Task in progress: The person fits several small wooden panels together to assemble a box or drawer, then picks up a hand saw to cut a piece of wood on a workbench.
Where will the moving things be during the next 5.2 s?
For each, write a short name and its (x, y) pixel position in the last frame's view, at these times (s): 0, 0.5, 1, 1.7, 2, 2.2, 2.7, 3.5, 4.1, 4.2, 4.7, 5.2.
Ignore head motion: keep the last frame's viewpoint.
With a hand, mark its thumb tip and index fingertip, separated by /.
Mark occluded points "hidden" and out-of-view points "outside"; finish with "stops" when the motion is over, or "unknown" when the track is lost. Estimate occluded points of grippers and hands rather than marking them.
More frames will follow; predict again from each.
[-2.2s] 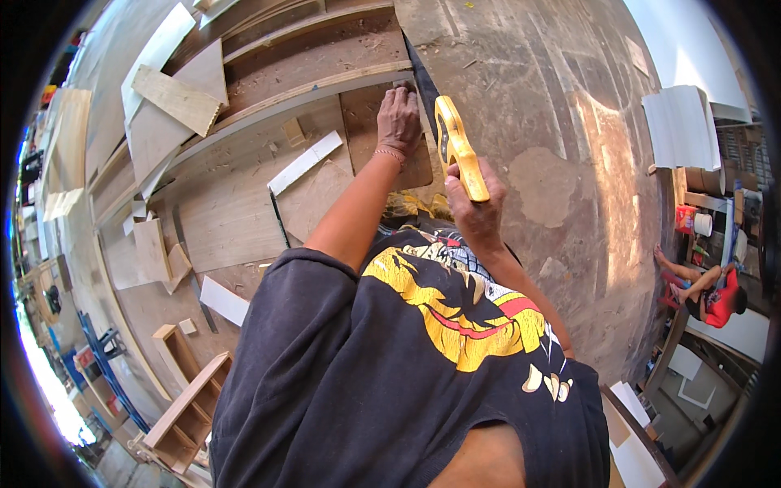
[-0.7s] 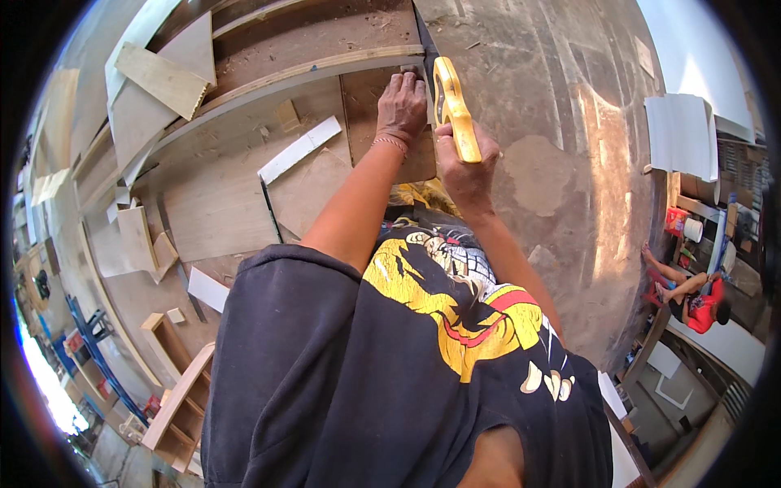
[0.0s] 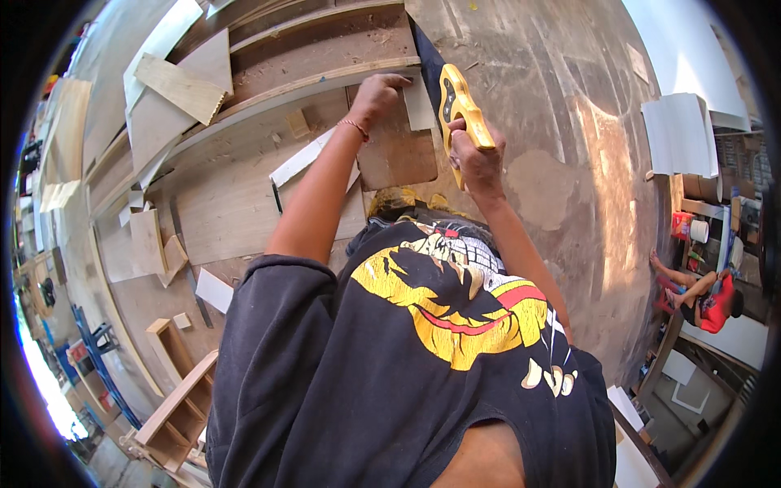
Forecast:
hand saw with yellow handle: (453, 93) (447, 100) (453, 127) (463, 142) (436, 86) (443, 97) stops
left hand: (390, 93)/(407, 84) (417, 108)/(418, 94) (419, 106)/(418, 96) (415, 108)/(416, 94) (421, 106)/(417, 97) (418, 104)/(416, 92) (420, 110)/(418, 100) (422, 108)/(419, 99) (407, 102)/(409, 90) (413, 101)/(411, 90) (418, 106)/(416, 93) (419, 104)/(417, 93)
right hand: (456, 134)/(450, 131) (451, 149)/(447, 142) (460, 172)/(458, 170) (469, 200)/(465, 196) (439, 128)/(436, 124) (449, 148)/(446, 143) (447, 154)/(444, 150) (448, 153)/(445, 151) (442, 144)/(439, 139) stops

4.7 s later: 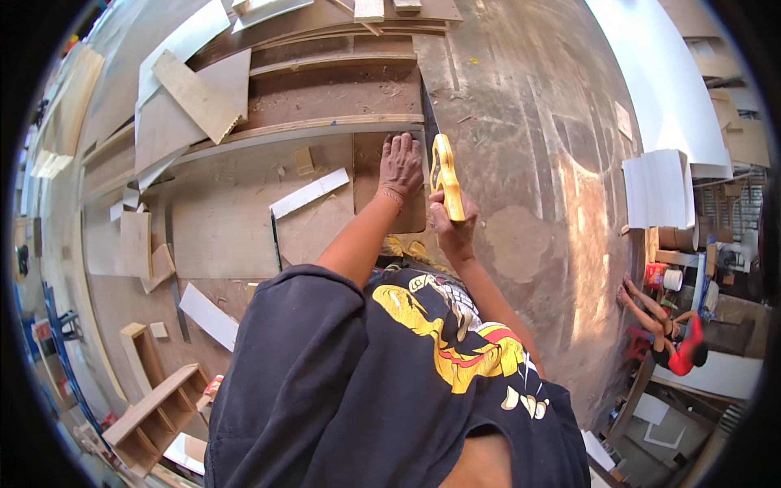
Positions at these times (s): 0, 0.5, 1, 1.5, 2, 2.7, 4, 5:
hand saw with yellow handle: (442, 155) (440, 153) (440, 154) (455, 202) (433, 154) (452, 196) (446, 181) (457, 210)
right hand: (434, 205)/(431, 199) (433, 202)/(431, 197) (436, 203)/(434, 198) (453, 260)/(450, 255) (428, 200)/(425, 196) (449, 247)/(447, 242) (445, 233)/(442, 228) (455, 270)/(453, 265)

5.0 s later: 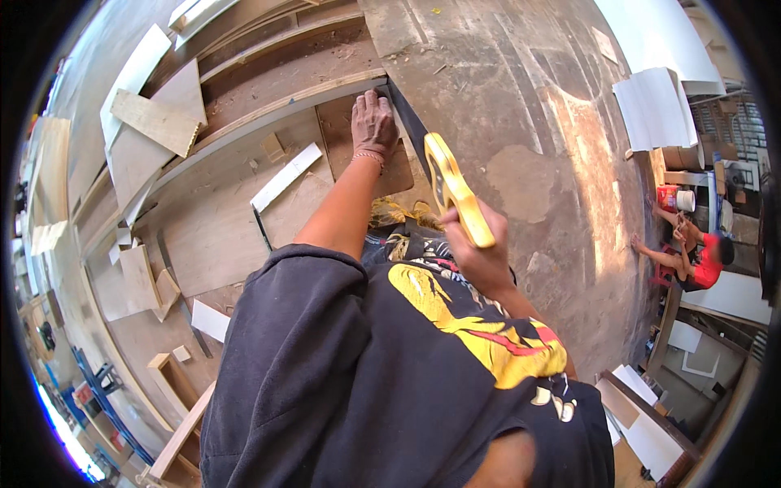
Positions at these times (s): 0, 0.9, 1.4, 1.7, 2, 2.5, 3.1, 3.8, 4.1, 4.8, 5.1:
hand saw with yellow handle: (438, 159) (446, 172) (410, 116) (418, 116) (413, 116) (414, 122) (419, 117) (417, 121) (417, 119) (455, 163) (428, 132)
left hand: (385, 114)/(382, 102) (385, 113)/(383, 104) (388, 112)/(385, 105) (388, 113)/(385, 105) (389, 113)/(388, 102) (394, 112)/(392, 105) (392, 141)/(383, 111) (400, 139)/(392, 109) (401, 138)/(391, 109) (388, 131)/(390, 108) (394, 132)/(389, 112)
right hand: (451, 225)/(447, 219) (458, 239)/(454, 233) (414, 168)/(411, 162) (425, 172)/(420, 166) (422, 171)/(418, 165) (420, 178)/(415, 172) (425, 177)/(421, 171) (425, 181)/(420, 175) (424, 170)/(422, 167) (478, 222)/(470, 218) (444, 190)/(438, 188)

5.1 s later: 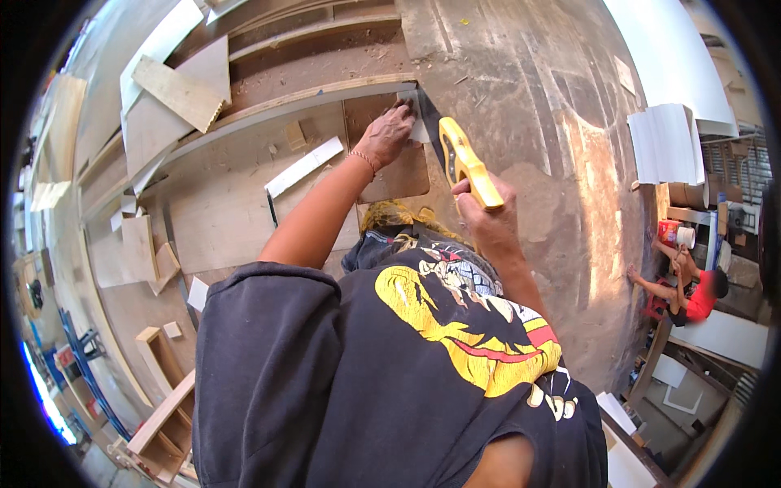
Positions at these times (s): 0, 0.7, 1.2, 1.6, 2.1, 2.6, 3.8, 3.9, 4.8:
hand saw with yellow handle: (453, 140) (464, 174) (447, 147) (451, 146) (469, 193) (455, 157) (469, 191) (465, 187) (463, 183)
left hand: (415, 135)/(413, 115) (404, 102)/(403, 92) (406, 106)/(406, 96) (409, 111)/(404, 99) stops
right hand: (461, 198)/(456, 195) (473, 240)/(469, 233) (450, 205)/(447, 200) (454, 202)/(452, 195) (477, 254)/(474, 248) (457, 217)/(454, 210) (474, 255)/(470, 249) (469, 248)/(466, 244) (465, 242)/(464, 236)

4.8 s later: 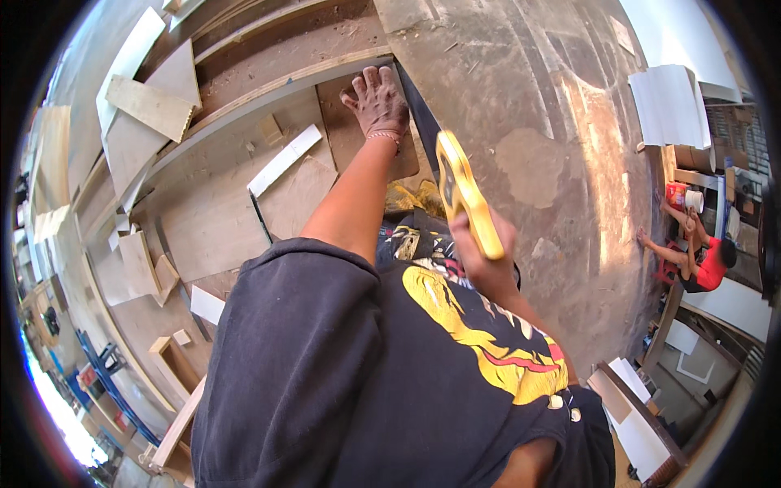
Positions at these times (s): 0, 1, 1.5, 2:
hand saw with yellow handle: (450, 162) (427, 115) (453, 171) (435, 139)
right hand: (458, 228)/(456, 221) (429, 171)/(425, 166) (458, 241)/(457, 235) (439, 205)/(437, 199)

